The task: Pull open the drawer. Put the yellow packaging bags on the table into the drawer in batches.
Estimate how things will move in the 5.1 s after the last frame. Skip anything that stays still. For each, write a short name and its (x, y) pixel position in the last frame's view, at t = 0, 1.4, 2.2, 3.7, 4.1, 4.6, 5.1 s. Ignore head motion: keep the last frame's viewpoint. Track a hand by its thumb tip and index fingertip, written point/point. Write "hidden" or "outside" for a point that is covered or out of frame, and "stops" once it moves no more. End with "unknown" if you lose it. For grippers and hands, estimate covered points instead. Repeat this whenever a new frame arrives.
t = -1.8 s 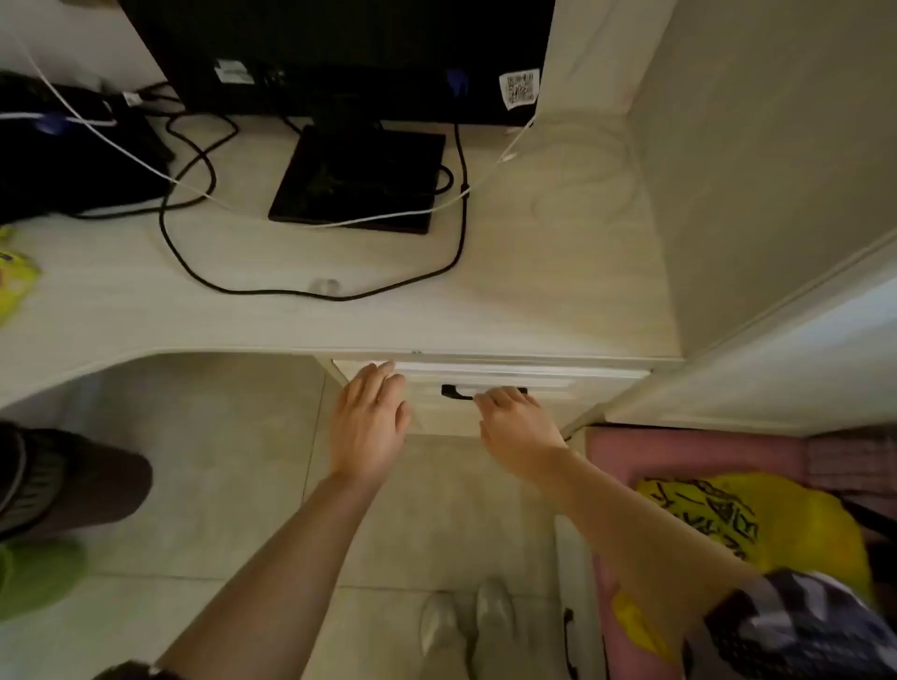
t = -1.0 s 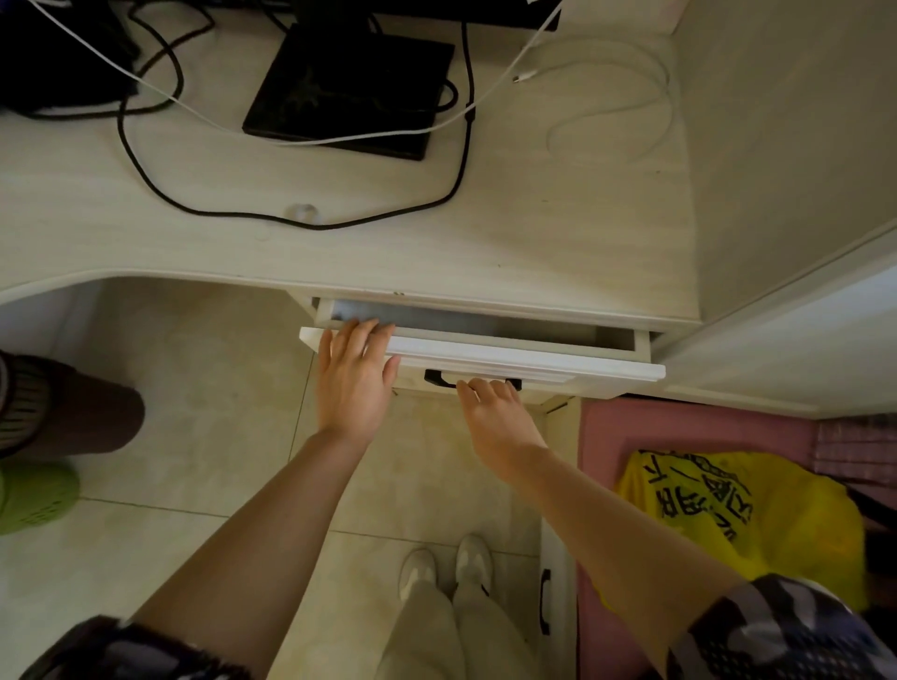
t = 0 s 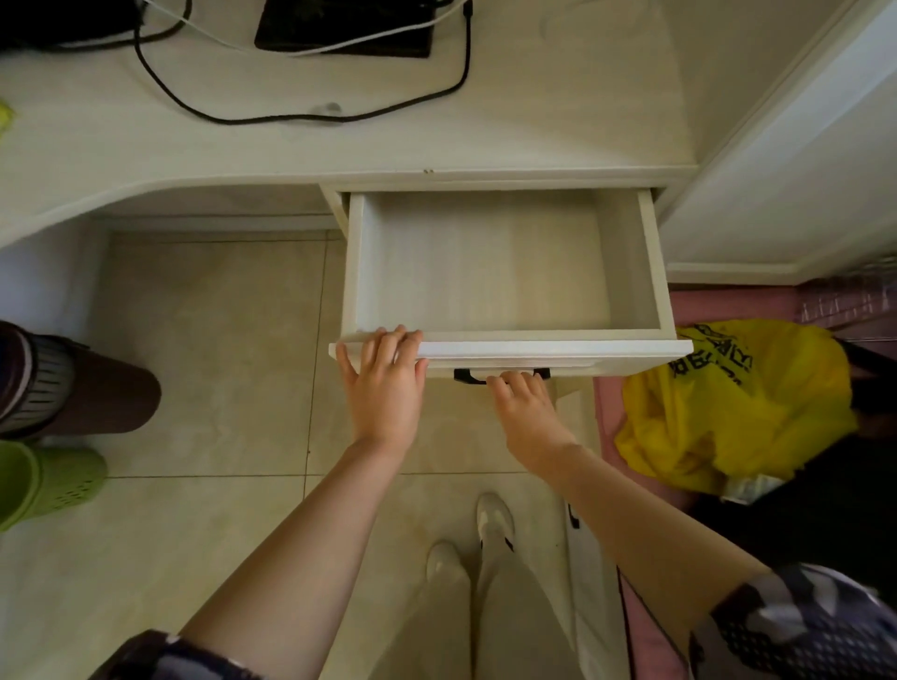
white wooden drawer with black handle: (505, 280) (514, 305) (506, 301) stops
left hand: (419, 363)/(414, 339) (369, 462)/(364, 423) outside outside outside outside outside
right hand: (527, 422)/(493, 375) (480, 462)/(461, 432) outside/(19, 417) outside outside outside outside

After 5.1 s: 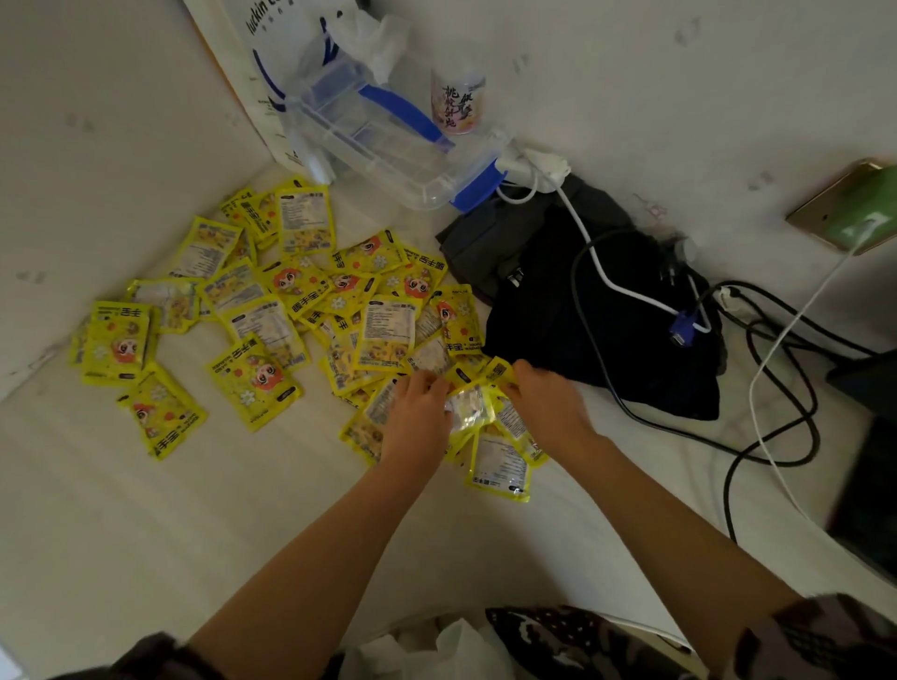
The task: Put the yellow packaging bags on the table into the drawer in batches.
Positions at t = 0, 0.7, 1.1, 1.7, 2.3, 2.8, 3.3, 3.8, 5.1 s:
bunch of yellow packets: (462, 411) (447, 442) (414, 428) (382, 443) (399, 468) (384, 508) outside outside outside
bunch of yellow packets: (510, 407) (522, 433) (539, 439) (543, 468) (553, 473) (568, 509) outside outside outside
left hand: (446, 407)/(444, 384) (435, 447)/(431, 431) (408, 437)/(396, 424) (368, 450)/(358, 415) (392, 468)/(376, 467) (384, 513)/(370, 501) outside/(334, 676) outside outside
right hand: (507, 379)/(519, 378) (516, 417)/(530, 404) (527, 412)/(542, 402) (536, 464)/(555, 459) (546, 458)/(572, 457) (560, 486)/(584, 480) outside outside outside

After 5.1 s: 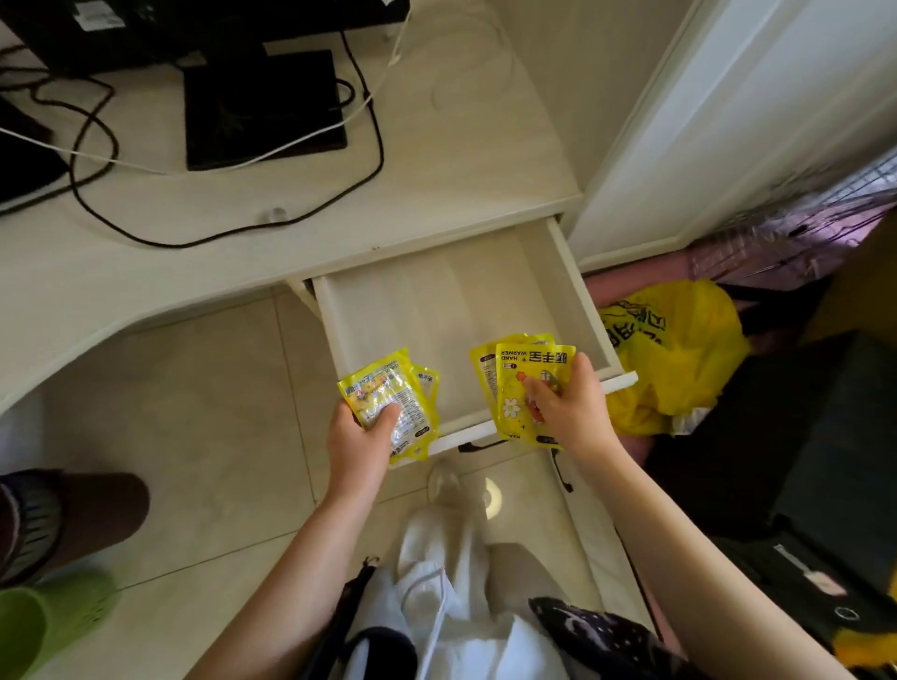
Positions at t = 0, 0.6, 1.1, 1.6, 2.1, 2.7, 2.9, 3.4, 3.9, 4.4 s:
bunch of yellow packets: (390, 407) (408, 386) (414, 393) (403, 389) (403, 389) (403, 389) (403, 389) hidden hidden hidden
bunch of yellow packets: (526, 388) (483, 351) (466, 362) (458, 372) (458, 372) (458, 372) (458, 372) hidden hidden hidden
left hand: (393, 406)/(378, 399) (413, 379)/(402, 377) (408, 390)/(400, 395) (399, 389)/(396, 386) (343, 468)/(334, 452) outside outside outside outside outside
right hand: (526, 375)/(547, 368) (480, 342)/(488, 335) (481, 357)/(475, 348) (508, 356)/(504, 346) (420, 377)/(407, 362) (185, 568)/(184, 548) (69, 610)/(72, 584) outside outside outside

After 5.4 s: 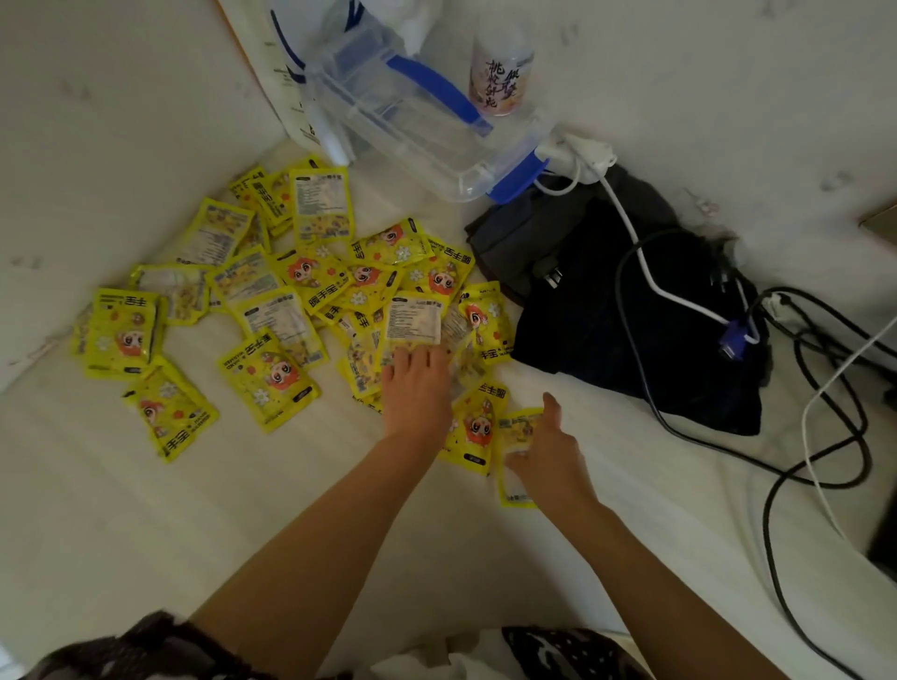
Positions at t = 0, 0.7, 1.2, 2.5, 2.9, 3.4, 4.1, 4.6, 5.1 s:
bunch of yellow packets: (415, 329) (412, 322) (420, 329) (400, 377) (392, 384) (347, 454) (301, 673) outside outside
bunch of yellow packets: (520, 456) (475, 311) (473, 323) (457, 418) (467, 433) (489, 455) outside outside outside
left hand: (436, 388)/(436, 353) (412, 333)/(385, 323) (408, 345)/(406, 335) (401, 391)/(385, 369) (390, 399)/(369, 388) (359, 461)/(346, 449) (309, 675)/(306, 651) outside outside
right hand: (516, 451)/(550, 390) (463, 316)/(484, 302) (459, 324)/(489, 306) (453, 416)/(476, 388) (458, 423)/(483, 408) (481, 448)/(500, 427) outside outside outside

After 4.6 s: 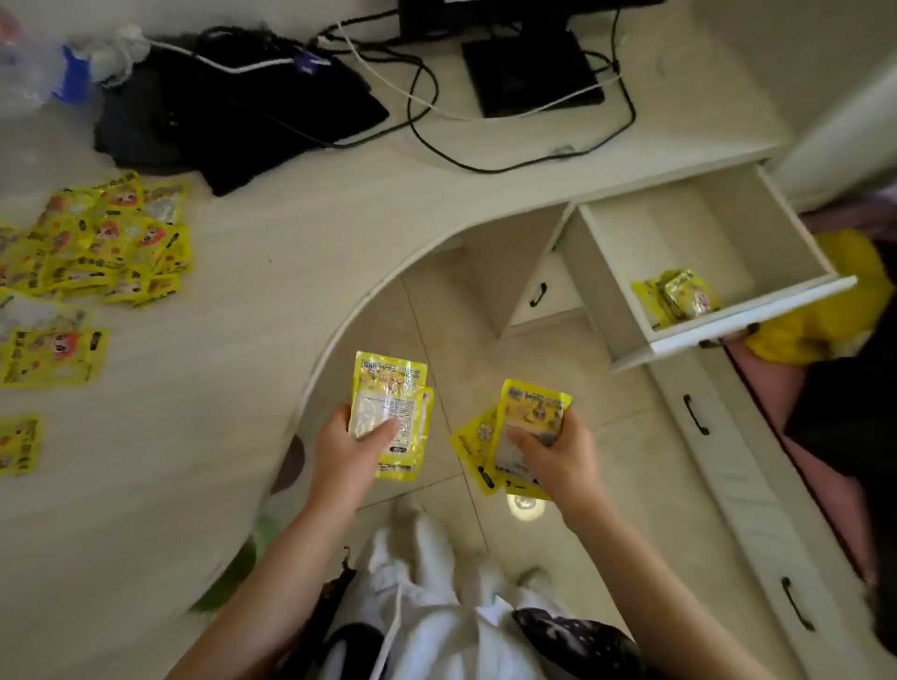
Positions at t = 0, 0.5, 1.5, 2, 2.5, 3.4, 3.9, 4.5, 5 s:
bunch of yellow packets: (390, 414) (649, 521) (766, 319) (757, 272) (715, 279) (703, 278) (703, 278) (703, 278) hidden
bunch of yellow packets: (516, 437) (780, 593) (884, 363) (871, 246) (756, 263) (735, 271) (735, 271) (735, 271) hidden
left hand: (397, 422)/(386, 414) (668, 536)/(653, 519) (787, 321)/(776, 308) (775, 270)/(758, 267) (730, 267)/(698, 278) (707, 279)/(689, 277) (724, 322)/(705, 316) (604, 524)/(581, 519) (433, 516)/(415, 513)
right hand: (511, 433)/(528, 415) (792, 592)/(810, 578) outside (879, 233)/(887, 220) (764, 252)/(760, 243) (777, 249)/(762, 241) (759, 269)/(731, 257) (634, 403)/(596, 388) (456, 389)/(427, 375)

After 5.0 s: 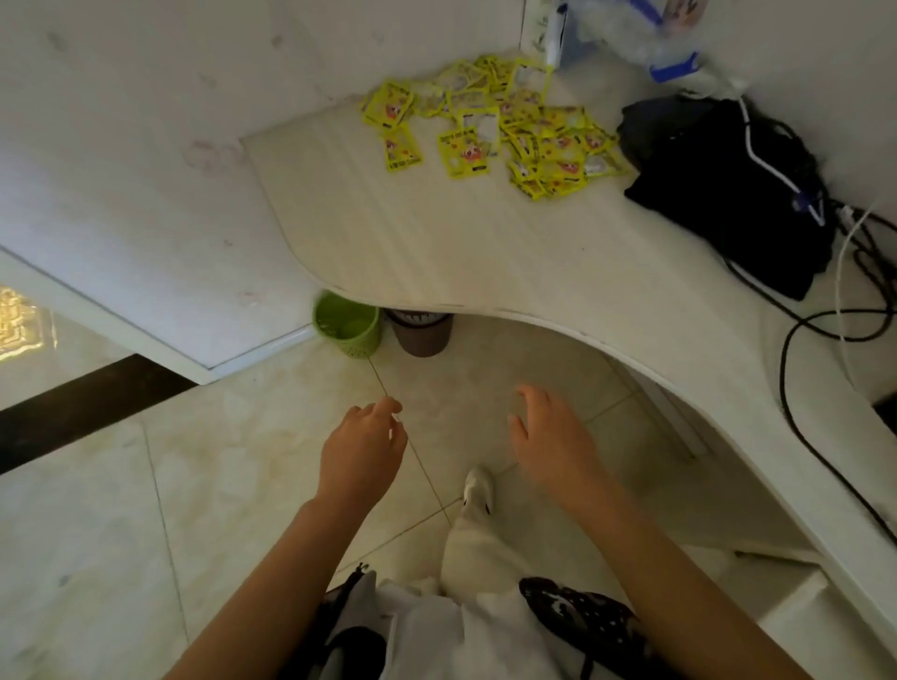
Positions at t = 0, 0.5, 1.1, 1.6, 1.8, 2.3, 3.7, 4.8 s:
bunch of yellow packets: (401, 147) (401, 147) (401, 147) (401, 141) (401, 143) (396, 151) (469, 148) (482, 146)
bunch of yellow packets: hidden (509, 107) (509, 107) (509, 107) (508, 105) (518, 103) (554, 153) (529, 134)
left hand: (398, 416)/(398, 403) (434, 249)/(433, 245) (401, 155)/(397, 151) (407, 138)/(384, 144) (413, 142)/(378, 139) (412, 147)/(385, 145) (476, 141)/(464, 141) (498, 132)/(473, 137)
right hand: (513, 409)/(519, 383) (530, 235)/(531, 222) (517, 143)/(524, 142) (520, 99)/(528, 99) (516, 99)/(532, 98) (520, 94)/(533, 87) (551, 143)/(566, 128) (528, 108)/(546, 116)

